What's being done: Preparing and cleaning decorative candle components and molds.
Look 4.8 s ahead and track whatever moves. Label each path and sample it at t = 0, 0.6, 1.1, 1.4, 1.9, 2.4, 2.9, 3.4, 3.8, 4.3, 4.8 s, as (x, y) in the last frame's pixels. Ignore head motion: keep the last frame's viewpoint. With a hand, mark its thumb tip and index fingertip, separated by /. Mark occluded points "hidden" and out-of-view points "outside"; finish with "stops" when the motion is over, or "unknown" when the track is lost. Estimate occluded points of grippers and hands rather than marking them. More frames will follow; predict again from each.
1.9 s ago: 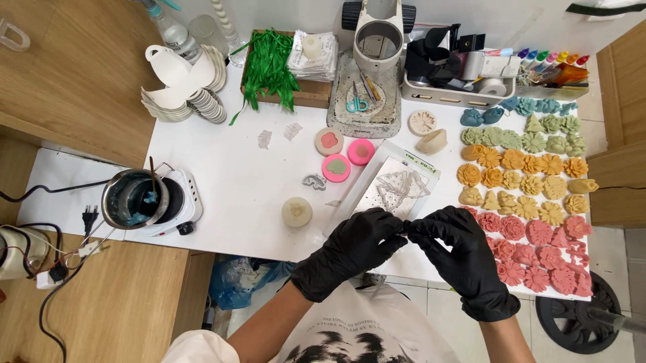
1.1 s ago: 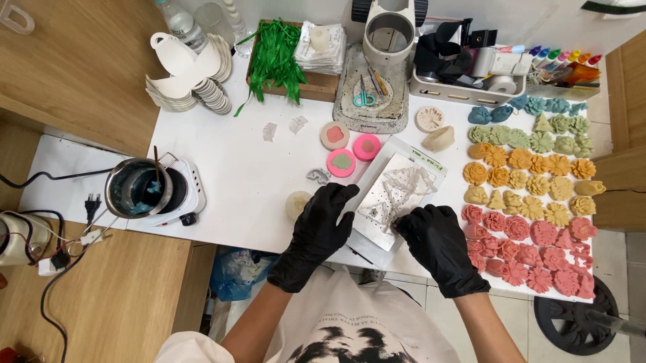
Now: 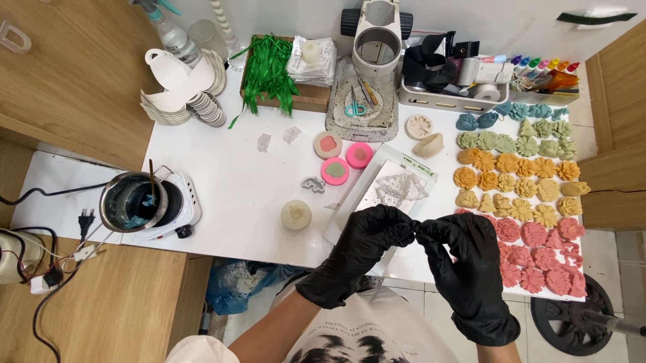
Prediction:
small wick with metal tab: (416, 232) (413, 229) (385, 228) (382, 228) (387, 229) stops
left hand: (405, 232)/(411, 228) (387, 222)/(392, 203) (341, 207)/(341, 195) (354, 216)/(355, 204) (357, 219)/(358, 209) (348, 218)/(350, 208) (346, 216)/(349, 207) (351, 219)/(349, 204) (358, 215)/(360, 207) (350, 197)/(354, 183) (372, 207)/(380, 201)
right hand: (429, 241)/(428, 228) (423, 235)/(425, 225) (405, 242)/(393, 224) (396, 235)/(391, 225) (410, 234)/(406, 222) (392, 234)/(392, 228) (396, 237)/(391, 217) (408, 240)/(413, 229) (404, 229)/(401, 214) (377, 210)/(370, 200) (395, 212)/(391, 198)

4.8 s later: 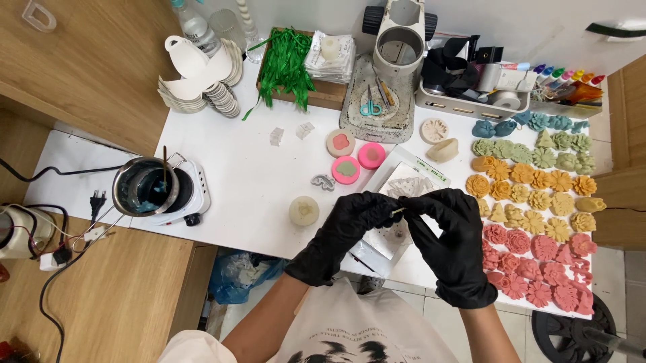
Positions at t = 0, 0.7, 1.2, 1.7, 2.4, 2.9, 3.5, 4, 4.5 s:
black phone mount with strap: (452, 63) (452, 63) (452, 63) (452, 63) (452, 63) (452, 63) (452, 63) (434, 67) (465, 51)
gray-white gadget with cylindrical end: (507, 79) (507, 79) (507, 79) (507, 79) (507, 79) (507, 79) (507, 79) (494, 85) (590, 61)
small wick with metal tab: (398, 212) (413, 214) (379, 213) (377, 214) (372, 214) stops
left hand: (386, 210)/(393, 205) (406, 219)/(406, 218) (366, 225)/(361, 191) (370, 231)/(363, 195) (364, 225)/(359, 196) (356, 180)/(356, 161) (441, 98)/(454, 85) (445, 73)/(437, 46) (465, 59)/(467, 24)
right hand: (409, 218)/(407, 203) (422, 222)/(424, 211) (387, 217)/(384, 210) (385, 222)/(380, 212) (401, 225)/(396, 212) (498, 213)/(495, 199) (500, 134)/(501, 116) (495, 108)/(496, 75) (551, 83)/(553, 73)

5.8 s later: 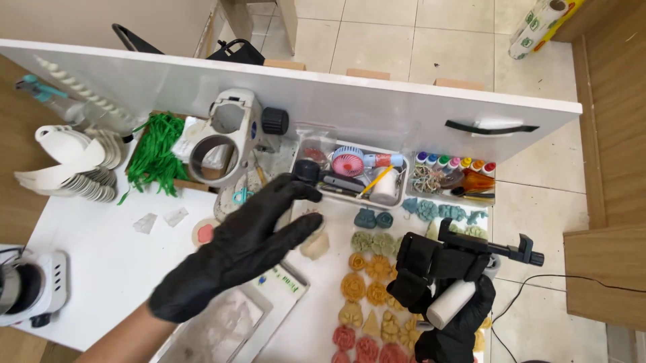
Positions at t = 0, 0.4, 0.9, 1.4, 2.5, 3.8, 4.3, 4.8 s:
black phone mount with strap: (444, 262) (463, 283) outside hidden (239, 362) hidden hidden hidden
gray-white gadget with cylindrical end: (454, 300) (472, 339) hidden hidden outside (308, 322) (318, 309) (330, 294)
dark gray handheld fan: (325, 177) (325, 177) (325, 177) (325, 177) (325, 177) (325, 177) (332, 158) (414, 110)
left hand: (316, 222)/(314, 199) (39, 362)/(62, 350) (222, 329)/(249, 312) outside/(217, 360) outside (230, 255)/(228, 231) (313, 194)/(318, 179) (319, 163)/(327, 146)
right hand: outside/(407, 278) (488, 304)/(479, 272) outside unknown

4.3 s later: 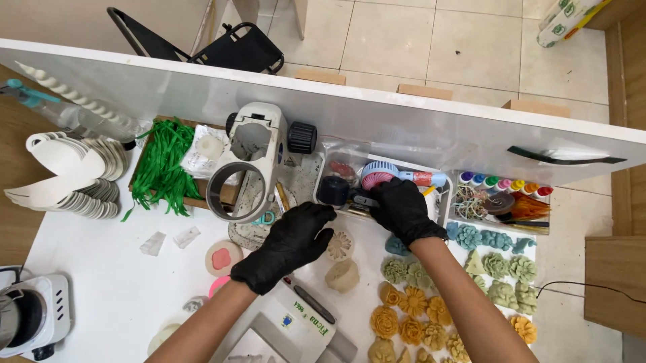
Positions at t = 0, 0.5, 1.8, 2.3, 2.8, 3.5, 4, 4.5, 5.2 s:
gray-white gadget with cylindrical end: outside (334, 352) stops
dark gray handheld fan: (349, 195) (454, 160) (537, 209) (536, 213) (542, 213) (501, 190) (453, 172) (412, 169) (393, 181)
pink and blue mini fan: (392, 176) (392, 176) (393, 180) (384, 190) (361, 156) (367, 203) stops
yellow craft knife: (428, 192) (428, 192) (428, 192) (428, 192) (428, 192) (428, 192) (428, 192) (428, 192) (402, 209)
left hand: (327, 234)/(333, 216) (333, 196)/(342, 178) (377, 207)/(380, 203) (379, 207)/(379, 183) (354, 171)/(362, 146) (384, 190)/(380, 187) (380, 187)/(381, 185) (330, 217)/(340, 203) (255, 293)/(278, 251)
right hand: (373, 211)/(375, 196) (459, 205)/(464, 188) (515, 254)/(518, 244) (514, 257)/(518, 245) (520, 259)/(521, 251) (488, 234)/(491, 220) (456, 210)/(454, 197) (430, 197)/(436, 184) (363, 237)/(375, 242)

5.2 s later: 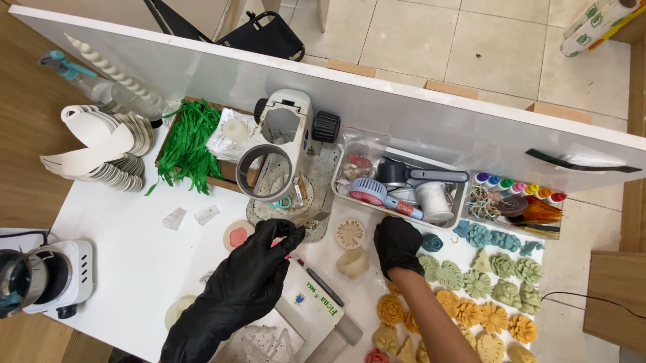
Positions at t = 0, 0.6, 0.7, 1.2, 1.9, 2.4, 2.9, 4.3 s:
yellow craft knife: (397, 216) (404, 209) (405, 187) (399, 183) stops
flat metal wick holder: (306, 219) (283, 228) (284, 234) (259, 322) outside outside (228, 359) outside
left hand: (277, 267)/(301, 229) (259, 274)/(277, 236) (255, 282)/(274, 241) outside/(228, 328) outside outside outside/(197, 362) outside
right hand: (376, 226)/(386, 232) (404, 230)/(412, 228) (408, 213)/(418, 202) (300, 337)/(284, 306) outside outside outside outside

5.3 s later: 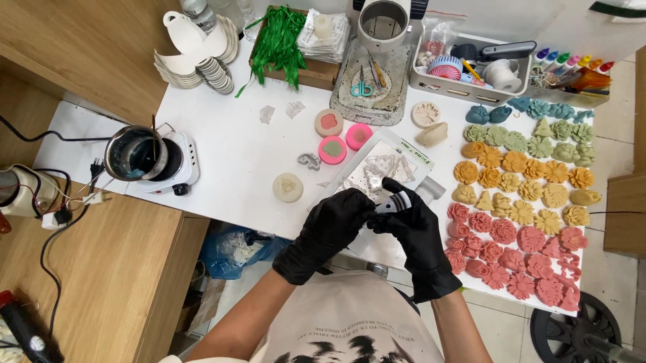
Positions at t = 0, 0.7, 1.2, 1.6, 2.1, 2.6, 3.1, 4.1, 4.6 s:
flat metal wick holder: (387, 206) (384, 207) (386, 200) (389, 211) (380, 192) (376, 204) (358, 207) (357, 209) (349, 197)
left hand: (369, 214)/(368, 206) (366, 210)/(370, 200) (367, 203)/(370, 166) (352, 210)/(357, 173) (347, 222)/(356, 185) (352, 226)/(344, 184) (349, 224)/(343, 186) (347, 222)/(345, 198) (341, 212)/(337, 189)
right hand: (384, 218)/(384, 189) (394, 203)/(387, 195) (399, 213)/(400, 203) (407, 221)/(401, 210) (397, 201)/(392, 188) (397, 200)/(388, 192) (377, 203)/(367, 199) (374, 203)/(364, 200) (370, 192)/(361, 174)

